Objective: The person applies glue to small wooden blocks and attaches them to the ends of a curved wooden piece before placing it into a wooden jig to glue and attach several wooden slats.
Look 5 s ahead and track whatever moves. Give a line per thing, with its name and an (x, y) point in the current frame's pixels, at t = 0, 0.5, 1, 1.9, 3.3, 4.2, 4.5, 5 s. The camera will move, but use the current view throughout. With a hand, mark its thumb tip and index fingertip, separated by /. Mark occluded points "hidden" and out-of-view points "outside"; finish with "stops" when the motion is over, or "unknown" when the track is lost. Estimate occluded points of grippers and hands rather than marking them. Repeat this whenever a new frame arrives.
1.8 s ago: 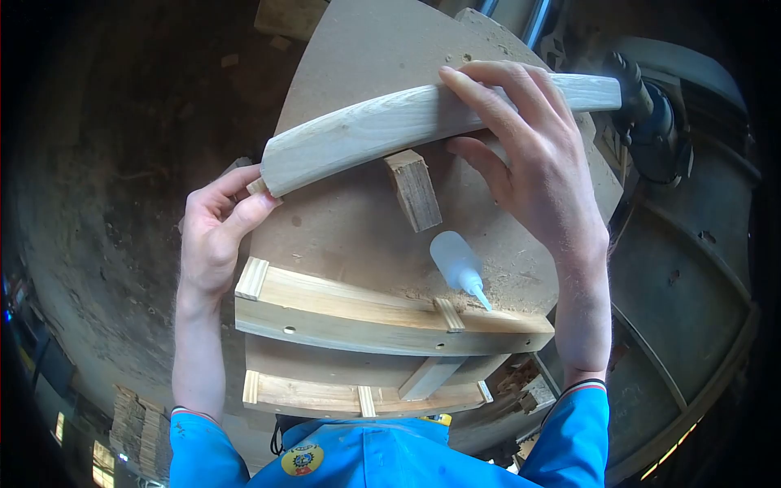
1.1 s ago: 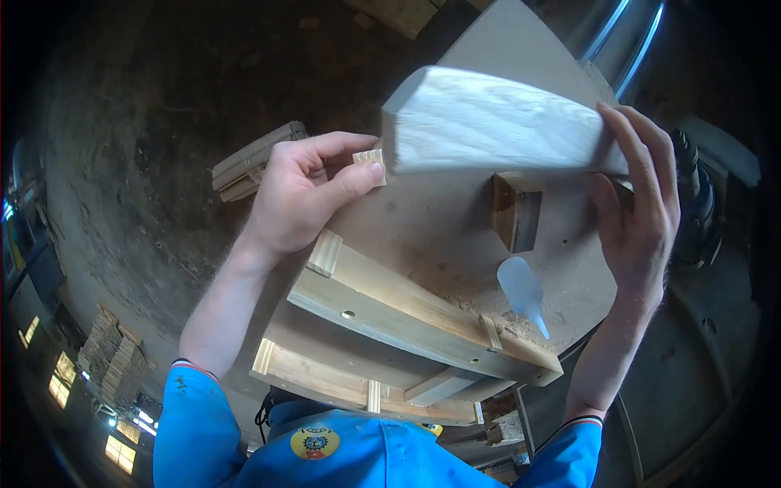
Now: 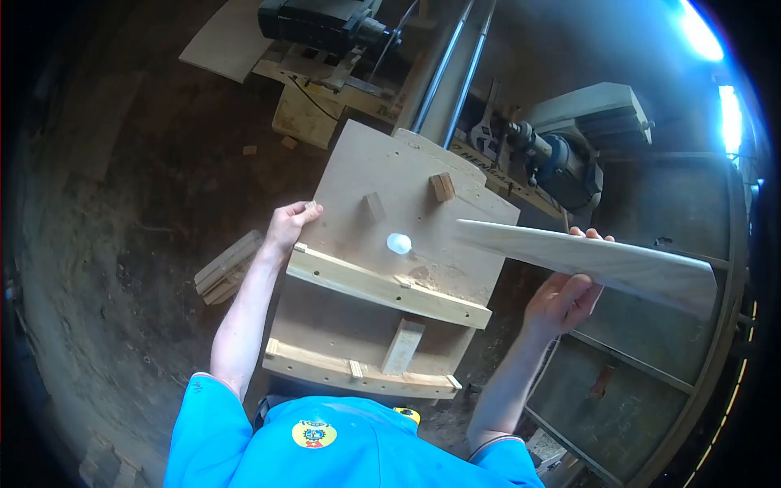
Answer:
curved wooden slat: (586, 259) (471, 230) (445, 193) (414, 162) (391, 172) stops
left hand: (320, 207)/(323, 208) (318, 202)/(320, 202) (321, 202)/(322, 198) (406, 169)/(400, 160) (313, 211)/(306, 207) (312, 215)/(304, 208) (312, 215)/(305, 208) (319, 207)/(311, 202)
right hand: (580, 278)/(605, 239) (531, 232)/(520, 214) (494, 186)/(484, 179) (460, 148)/(457, 150) (399, 183)/(383, 163) (395, 184)/(376, 167) (394, 184)/(376, 168) (384, 188)/(370, 167)

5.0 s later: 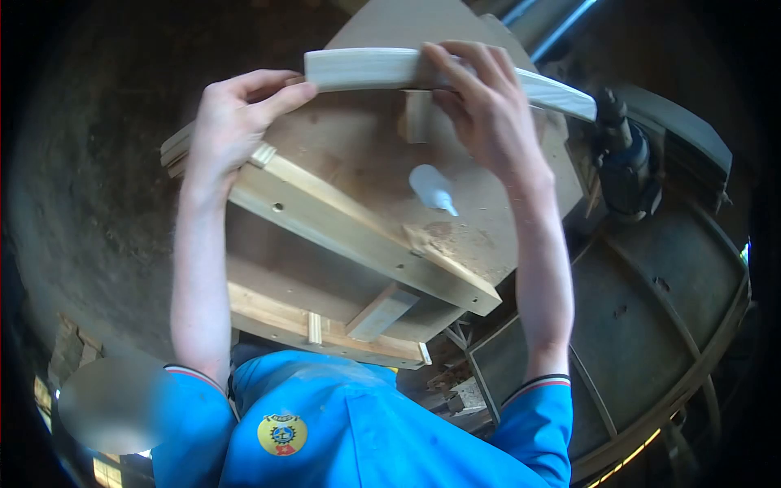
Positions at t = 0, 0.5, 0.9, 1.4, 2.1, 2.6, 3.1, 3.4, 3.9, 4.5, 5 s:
left hand: (312, 91)/(302, 78) (298, 95)/(296, 85) (300, 94)/(298, 84) (301, 94)/(298, 86) (303, 97)/(294, 83) (318, 328)/(313, 322) (319, 323)/(313, 317) (318, 325)/(313, 318) (323, 334)/(320, 326) (329, 332)/(320, 328) (329, 332)/(320, 326)
right hand: (440, 92)/(430, 48) (429, 93)/(449, 50) (427, 90)/(445, 49) (428, 89)/(446, 52) (437, 86)/(441, 49) (439, 88)/(441, 47) (456, 88)/(445, 46) (454, 82)/(444, 47) (458, 89)/(442, 46) (454, 91)/(447, 45) (458, 89)/(456, 47)

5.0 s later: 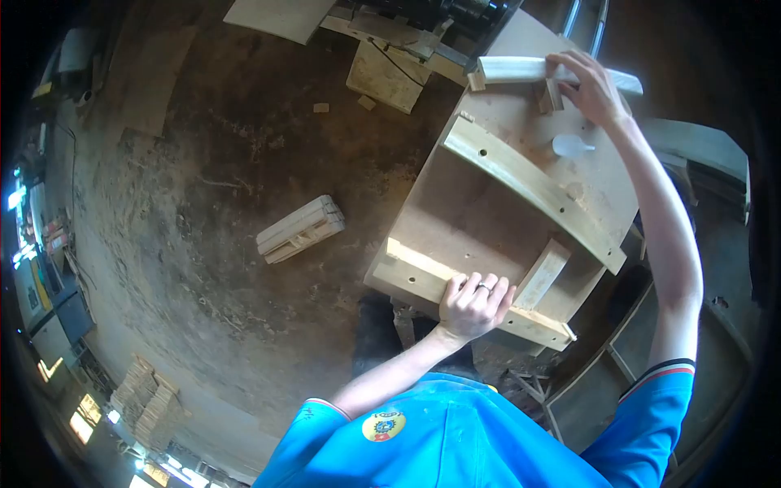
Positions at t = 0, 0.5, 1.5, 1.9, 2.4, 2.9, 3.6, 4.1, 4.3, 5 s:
curved wooden slat: (561, 70) (561, 71) (562, 71) (603, 55) hidden outside outside outside outside outside
wooden jig board with curved rails: (522, 189) (525, 186) (526, 191) (535, 194) (546, 208) stops
right hand: (558, 81)/(551, 54) (564, 78)/(552, 53) (556, 85)/(549, 57) (602, 79)/(598, 31) unknown

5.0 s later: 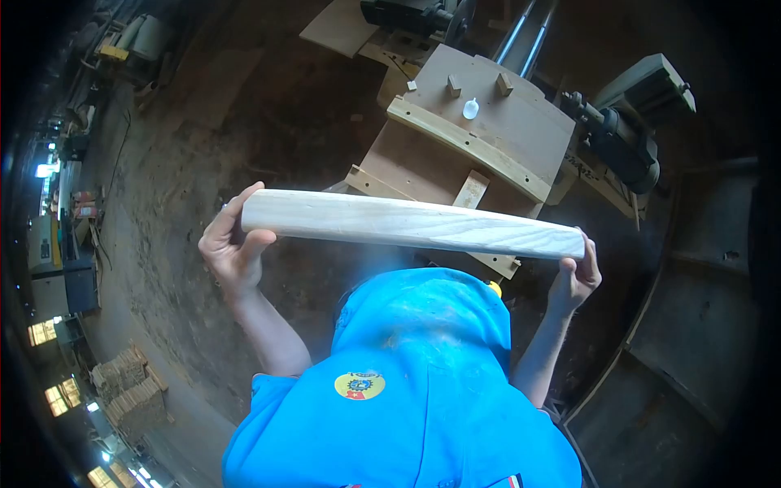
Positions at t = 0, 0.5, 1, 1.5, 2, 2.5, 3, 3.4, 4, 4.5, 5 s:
curved wooden slat: (412, 223) (261, 290) (194, 420) (182, 404) (119, 338) (135, 304) (143, 309) (138, 323) (172, 298) (316, 272) (321, 230)
left hand: (274, 242)/(254, 185) (193, 353)/(190, 348) (197, 474)/(181, 454) (186, 446)/(176, 433) (131, 396)/(122, 383) (125, 359)/(106, 362) (137, 372)/(120, 363) (141, 383)/(131, 374) (184, 354)/(184, 337) (313, 286)/(310, 282) (306, 231)/(303, 225)
right hand: (564, 266)/(577, 229) (406, 173)/(408, 177) (199, 292)/(216, 303) (202, 339)/(198, 311) (157, 303)/(137, 247) (163, 195)/(165, 175) (167, 205)/(166, 195) (163, 229)/(163, 226) (179, 246)/(178, 228) (346, 294)/(363, 278) (341, 282)/(350, 270)

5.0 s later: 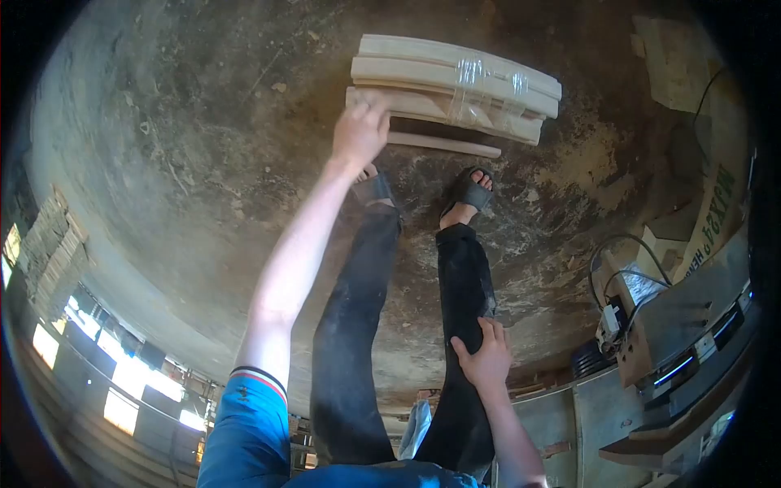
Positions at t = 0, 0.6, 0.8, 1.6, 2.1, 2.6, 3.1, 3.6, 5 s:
taped bundle of wooden slats: (454, 89) (458, 88) (455, 97) (443, 107) (445, 105) (419, 130) (396, 146) (376, 142) (414, 218)
left hand: (389, 123)/(388, 101) (361, 75)/(368, 59) (367, 94)/(371, 86) (363, 140)/(362, 135) (407, 118)/(409, 104) (375, 134)/(375, 123) (361, 170)/(354, 146) (345, 177)/(336, 164) (377, 231)/(371, 238)
right hand: (456, 341)/(482, 320) (460, 335)/(483, 317) (463, 332)/(484, 316) (451, 119)/(463, 120) (450, 120)/(475, 112) (429, 135)/(438, 144) (413, 132)/(421, 149) (393, 121)/(404, 128) (399, 256)/(407, 262)

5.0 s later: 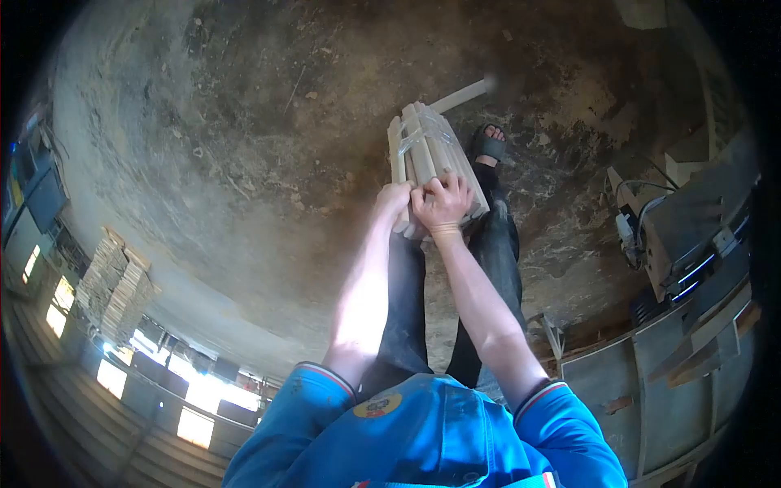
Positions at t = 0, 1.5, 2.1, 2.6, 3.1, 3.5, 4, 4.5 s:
taped bundle of wooden slats: (432, 165) (426, 173) (437, 164) (471, 107) (513, 55) stops
curved wooden slat: hidden (434, 206) (476, 107) (480, 5) (426, 64) outside hidden hidden
wooden jig board with curved rails: (708, 335) (708, 335) (708, 335) (708, 335) (708, 335) (708, 335) (708, 335) (747, 290)
left hand: (409, 183)/(407, 192) (430, 194)/(403, 183) (420, 181)/(440, 184) (492, 97)/(493, 106) (307, 152)/(294, 131) unknown
right hand: (421, 189)/(428, 191) (471, 245)/(472, 270) (465, 164)/(467, 162) (498, 39)/(505, 47) (507, 244)/(482, 228) outside unknown

